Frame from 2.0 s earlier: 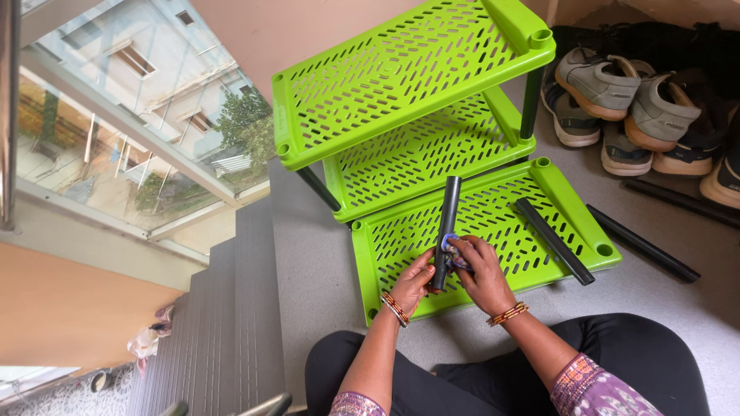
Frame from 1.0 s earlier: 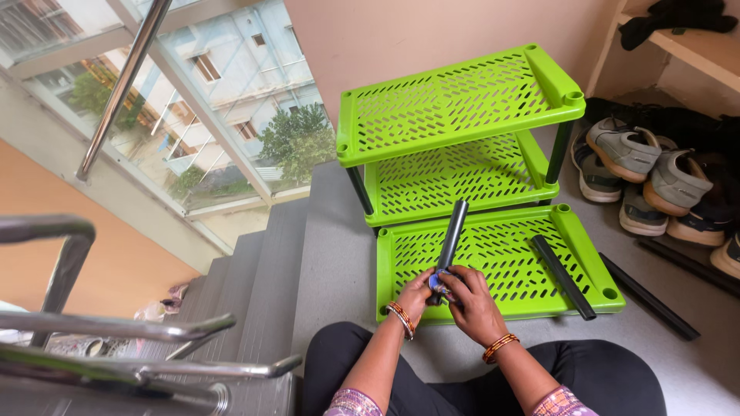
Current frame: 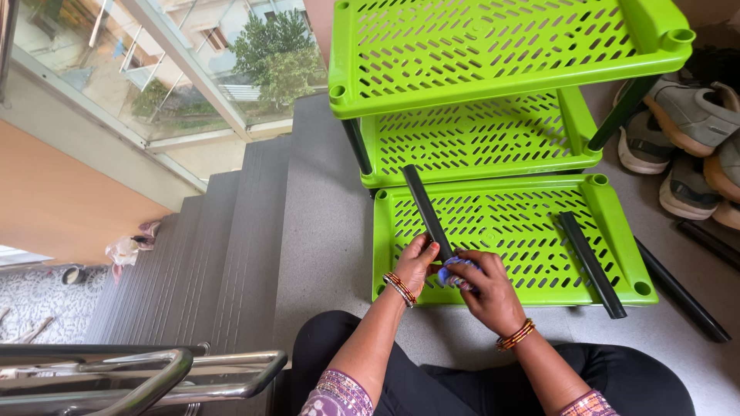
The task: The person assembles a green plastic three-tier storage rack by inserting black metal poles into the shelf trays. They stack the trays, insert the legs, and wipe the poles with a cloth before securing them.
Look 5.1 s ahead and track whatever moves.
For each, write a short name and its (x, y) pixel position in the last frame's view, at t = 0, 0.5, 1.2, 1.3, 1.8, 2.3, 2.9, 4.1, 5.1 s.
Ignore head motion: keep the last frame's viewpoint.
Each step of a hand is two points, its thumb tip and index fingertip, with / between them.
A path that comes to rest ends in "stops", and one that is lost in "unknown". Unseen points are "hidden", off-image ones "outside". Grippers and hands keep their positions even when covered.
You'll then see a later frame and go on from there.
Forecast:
black pole: (430, 222) (458, 222) (470, 241) (472, 238) (479, 239) (479, 242) (474, 236) (467, 244) (456, 232)
blue-purple patterned cloth: (457, 274) (457, 270) (518, 233) (498, 235) (532, 232) (498, 248) (474, 261) (470, 258) (444, 274)
left hand: (436, 242)/(441, 235) (451, 261)/(455, 248) (438, 264)/(441, 243) (436, 261)/(442, 242) (439, 263)/(443, 244) (451, 266)/(461, 258) (450, 259)/(455, 249) (438, 252)/(450, 251) (436, 240)/(443, 240)
right hand: (463, 288)/(451, 266) (463, 281)/(461, 254) (513, 248)/(515, 222) (499, 253)/(499, 227) (523, 248)/(533, 219) (493, 257)/(506, 231) (471, 273)/(479, 244) (470, 273)/(473, 245) (441, 295)/(437, 264)

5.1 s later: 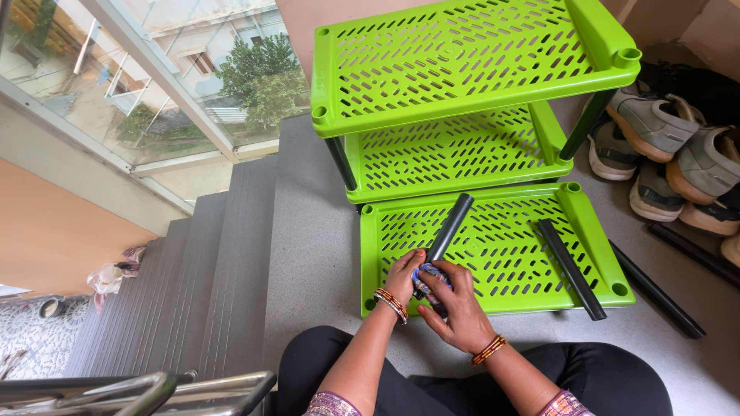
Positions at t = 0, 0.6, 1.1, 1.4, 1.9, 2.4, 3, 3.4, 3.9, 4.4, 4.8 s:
black pole: (442, 243) (459, 255) (464, 257) (457, 250) (460, 249) (458, 249) (460, 249) (424, 219) (343, 72) (328, 74) (328, 75)
blue-purple patterned cloth: (429, 283) (479, 240) (494, 239) (455, 259) (456, 258) (451, 261) (480, 260) (467, 276) (463, 269) stops
left hand: (422, 251)/(430, 251) (443, 271)/(446, 263) (446, 277)/(447, 266) (440, 272)/(443, 261) (442, 274)/(443, 261) (441, 274)/(442, 260) (442, 271)/(444, 257) (422, 247)/(420, 233) (354, 120)/(344, 106) (337, 112)/(329, 96) (337, 112)/(328, 96)
right hand: (428, 305)/(423, 275) (473, 253)/(475, 234) (484, 251)/(488, 232) (456, 269)/(455, 250) (461, 270)/(458, 251) (456, 273)/(453, 253) (477, 267)/(484, 252) (436, 269)/(446, 240) (352, 132)/(354, 108) (339, 120)/(339, 95) (340, 121)/(341, 98)

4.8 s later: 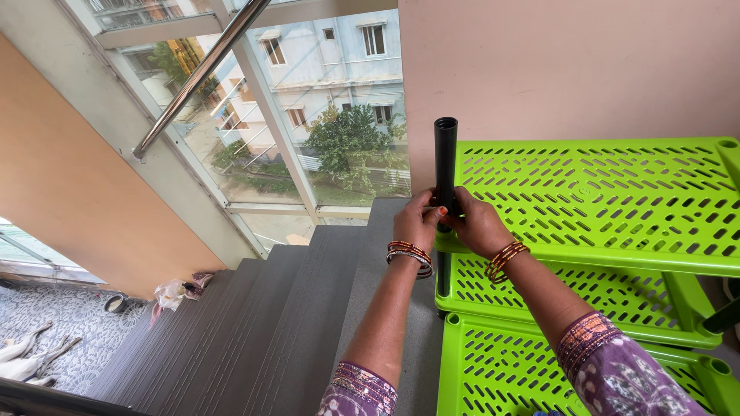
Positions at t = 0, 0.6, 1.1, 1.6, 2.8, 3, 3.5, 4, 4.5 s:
black pole: (445, 173) (444, 175) (440, 172) (441, 175) (444, 181) (442, 179) (433, 164) stops
left hand: (443, 208)/(438, 191) (461, 200)/(439, 185) (458, 198)/(438, 183) (460, 195)/(436, 182) (458, 199)/(437, 179) (455, 211)/(437, 192) (452, 232)/(413, 203) (579, 387)/(554, 339) outside/(613, 393)
right hand: (444, 217)/(450, 195) (445, 221)/(445, 199) (442, 222)/(446, 203) (448, 226)/(447, 211) (445, 232)/(450, 205) (451, 245)/(457, 215) (564, 359)/(566, 337) outside outside

